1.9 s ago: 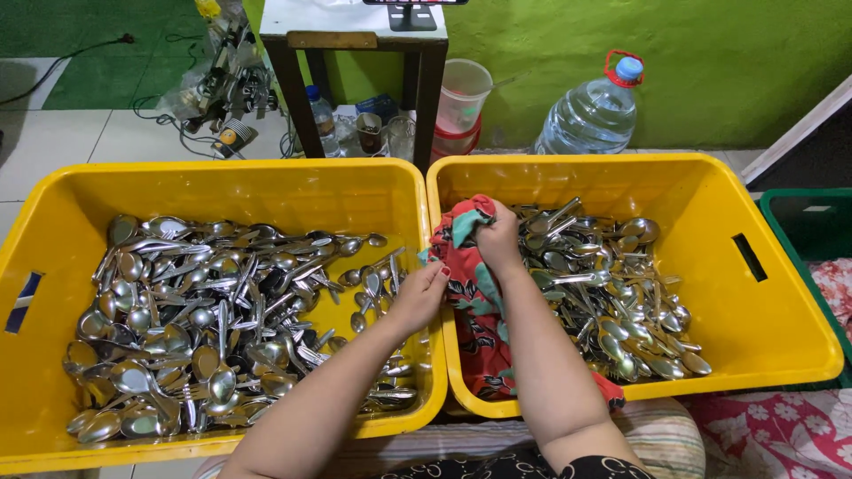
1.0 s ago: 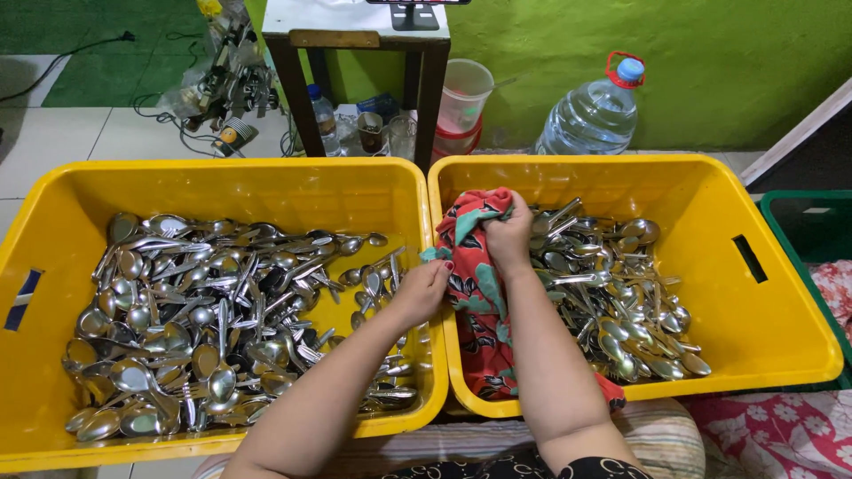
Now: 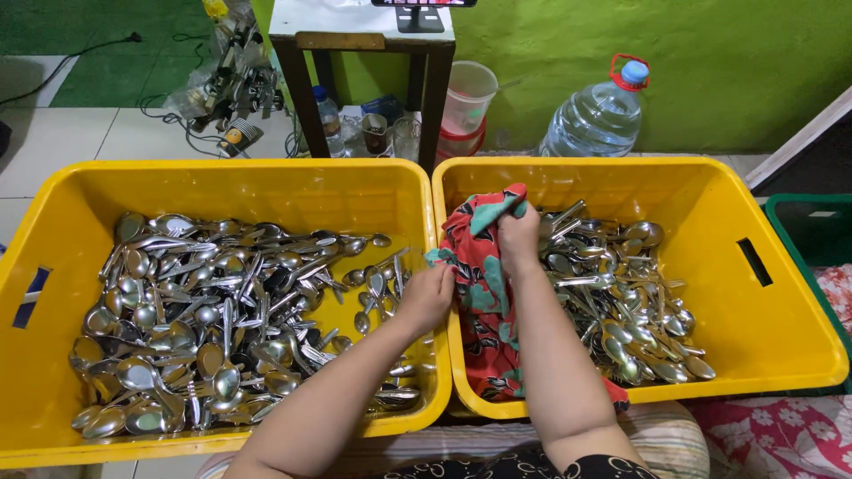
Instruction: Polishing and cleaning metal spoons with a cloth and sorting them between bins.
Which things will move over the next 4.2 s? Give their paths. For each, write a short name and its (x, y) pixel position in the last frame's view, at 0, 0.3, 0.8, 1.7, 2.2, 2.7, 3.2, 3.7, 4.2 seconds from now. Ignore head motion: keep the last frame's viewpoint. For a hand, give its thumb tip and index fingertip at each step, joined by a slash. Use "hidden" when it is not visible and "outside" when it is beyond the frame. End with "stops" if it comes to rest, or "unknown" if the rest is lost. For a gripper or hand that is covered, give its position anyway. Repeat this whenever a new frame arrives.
red and teal patterned cloth: (481, 277) (475, 282) (477, 278) (472, 281) (465, 276) (469, 284) (468, 276) (470, 278) (452, 273)
right hand: (495, 212)/(497, 200) (455, 247)/(462, 204) (473, 212)/(482, 199) (455, 221)/(449, 213) (452, 233)/(450, 216) (446, 244)/(442, 221) (460, 222)/(462, 208) (480, 212)/(475, 220) (443, 241)/(433, 238)

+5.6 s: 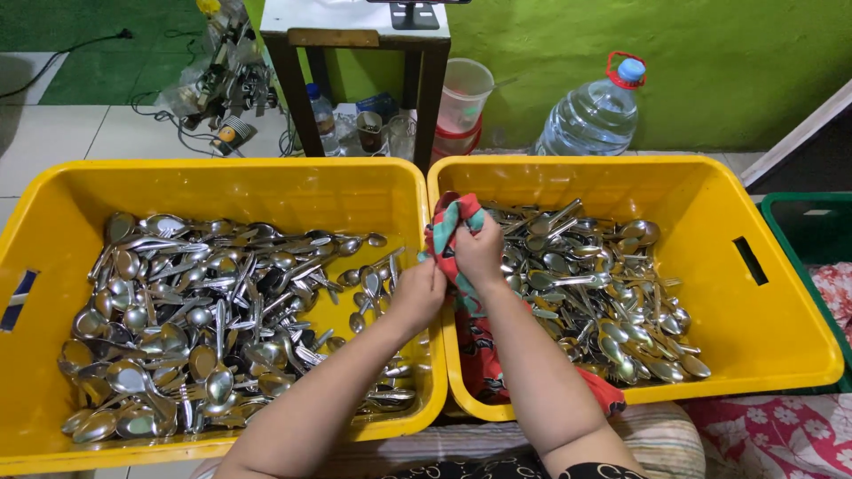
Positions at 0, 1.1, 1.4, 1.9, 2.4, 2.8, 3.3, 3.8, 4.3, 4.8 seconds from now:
red and teal patterned cloth: (457, 274) (473, 285) (476, 298) (466, 279) (450, 278) (462, 278) (458, 278) (476, 282) (472, 285) (465, 274)
steel soup spoon: (445, 210) (444, 267) (442, 254) (439, 233) (435, 211) (439, 214) (443, 217) (453, 262) (443, 245) (434, 228)
left hand: (440, 271)/(440, 281) (444, 283)/(433, 301) (438, 292)/(429, 307) (444, 273)/(438, 288) (435, 269)/(431, 274) (445, 274)/(436, 288) (435, 266)/(430, 280) (447, 284)/(442, 294) (440, 277)/(428, 286) (436, 265)/(428, 277)
right hand: (459, 226)/(448, 215) (463, 227)/(455, 217) (458, 268)/(448, 240) (477, 216)/(465, 218) (443, 246)/(435, 230) (458, 229)/(453, 218) (462, 225)/(450, 224) (476, 218)/(468, 191) (465, 224)/(469, 219) (481, 213)/(466, 213)

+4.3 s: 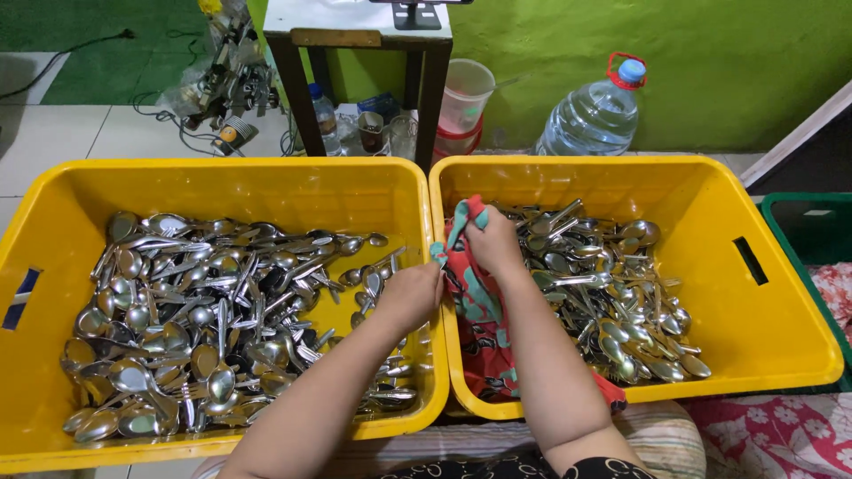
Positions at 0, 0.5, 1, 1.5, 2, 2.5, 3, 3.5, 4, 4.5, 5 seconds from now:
red and teal patterned cloth: (473, 285) (466, 274) (448, 271) (472, 282) (461, 276) (459, 279) (462, 281) (461, 283) (458, 283) (452, 279) (465, 268)
steel soup spoon: (445, 244) (436, 228) (427, 212) (437, 216) (446, 221) hidden hidden hidden hidden (443, 207) (485, 191)
left hand: (441, 276)/(429, 285) (438, 264)/(429, 277) (425, 255)/(431, 270) (451, 277)/(442, 292) (439, 265)/(432, 280) (435, 272)/(432, 281) (437, 273)/(431, 284) (437, 275)/(431, 287) (434, 270)/(427, 282) (430, 262)/(429, 274) (447, 261)/(425, 235)
right hand: (466, 224)/(470, 219) (483, 213)/(467, 212) (456, 235)/(445, 224) (470, 213)/(465, 214) (467, 221)/(461, 220) (446, 248)/(450, 216) (448, 239)/(457, 211) (457, 228)/(472, 199) (450, 234)/(461, 214) (443, 235)/(438, 240) (464, 222)/(469, 213)

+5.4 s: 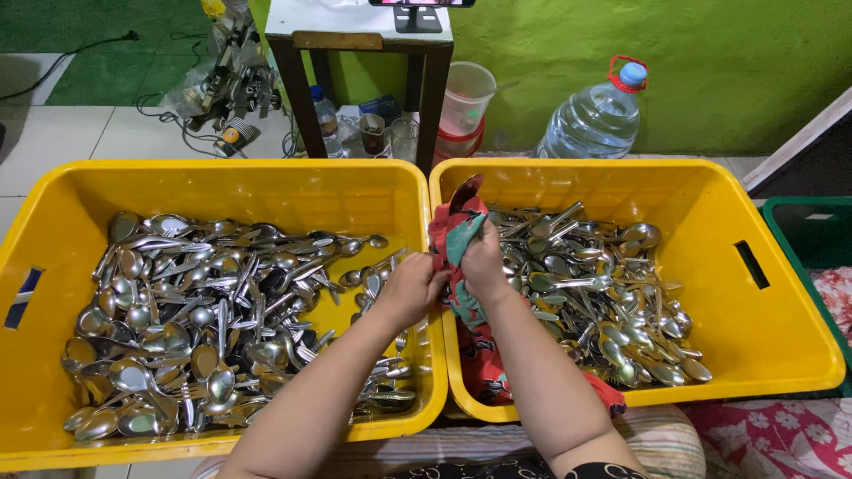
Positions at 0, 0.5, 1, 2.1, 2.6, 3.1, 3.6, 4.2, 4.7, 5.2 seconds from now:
red and teal patterned cloth: (458, 271) (477, 300) (478, 294) (472, 289) (469, 295) (472, 295) (469, 294) (472, 311) stops
steel soup spoon: (462, 200) (429, 229) (417, 221) (451, 258) (430, 258) (430, 258) (432, 257) (439, 229) stops
left hand: (450, 272)/(436, 278) (432, 248)/(398, 215) (389, 224)/(399, 223) (447, 271)/(446, 277) (434, 271)/(434, 274) (433, 271)/(431, 272) stops
right hand: (452, 217)/(456, 230) (455, 250)/(447, 234) (470, 219)/(476, 209) (467, 217)/(468, 215) (444, 247)/(446, 234) (436, 259)/(445, 209) (463, 236)/(463, 194) (436, 250)/(428, 235) (430, 256)/(433, 238) (429, 248)/(427, 239)

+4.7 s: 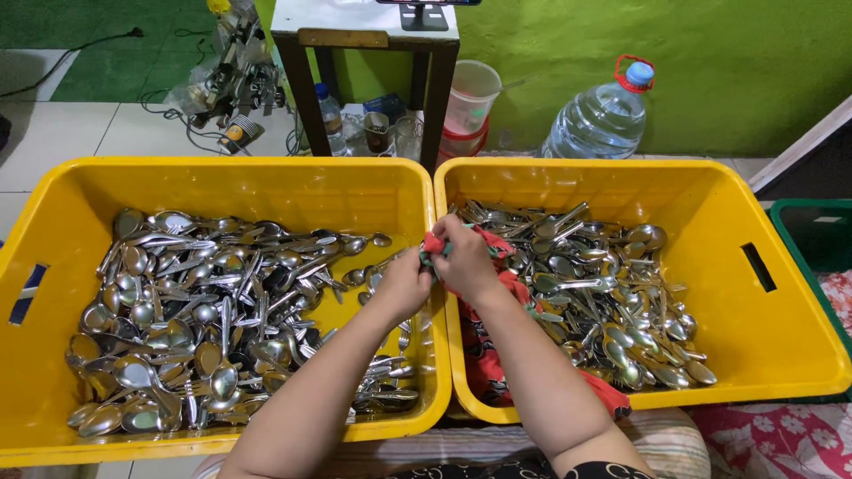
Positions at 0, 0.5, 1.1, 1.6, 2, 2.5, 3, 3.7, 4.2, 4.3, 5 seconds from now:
red and teal patterned cloth: (474, 311) (474, 310) (474, 305) (474, 303) (473, 278) (474, 283) (473, 302) (476, 313) stops
steel soup spoon: (441, 229) (442, 228) (440, 254) (435, 255) (443, 243) (441, 269) (444, 250) hidden hidden hidden hidden
left hand: (428, 270)/(426, 269) (431, 273)/(430, 270) (435, 272)/(432, 277) (436, 269)/(433, 273) (441, 254)/(448, 263) (445, 268)/(424, 290) (442, 257)/(446, 273) (436, 271)/(437, 259) (436, 258)/(437, 252) (439, 259)/(441, 252) (409, 237)/(423, 241)
right hand: (433, 255)/(436, 236) (432, 247)/(430, 237) (461, 223)/(461, 217) (455, 230)/(455, 221) (470, 208)/(454, 184) (455, 226)/(456, 195) (463, 219)/(479, 207) (434, 245)/(426, 234) (432, 242)/(426, 235) (437, 237)/(428, 230) (438, 234)/(430, 226)

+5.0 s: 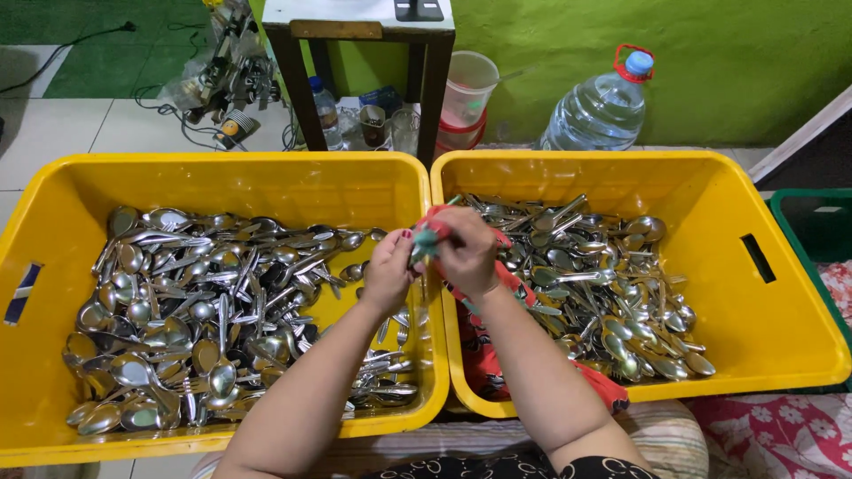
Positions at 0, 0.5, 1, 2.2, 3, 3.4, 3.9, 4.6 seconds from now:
red and teal patterned cloth: (474, 309) (481, 275) (488, 269) (462, 259) (458, 259) (454, 261) (457, 261) (430, 259)
small steel teaspoons: hidden hidden hidden hidden hidden hidden (384, 254) (400, 259)
left hand: (406, 232)/(420, 237) (413, 235)/(425, 245) (405, 251)/(386, 251) (392, 353)/(390, 344) (412, 335)/(424, 336) (407, 318)/(404, 311) (374, 261)/(382, 263) (408, 229)/(404, 225)
right hand: (434, 229)/(427, 221) (492, 197)/(481, 180) (532, 195)/(542, 195) (471, 195)/(465, 226) (470, 198)/(463, 227) (471, 201)/(462, 229) (471, 206)/(464, 243) (413, 245)/(412, 212)

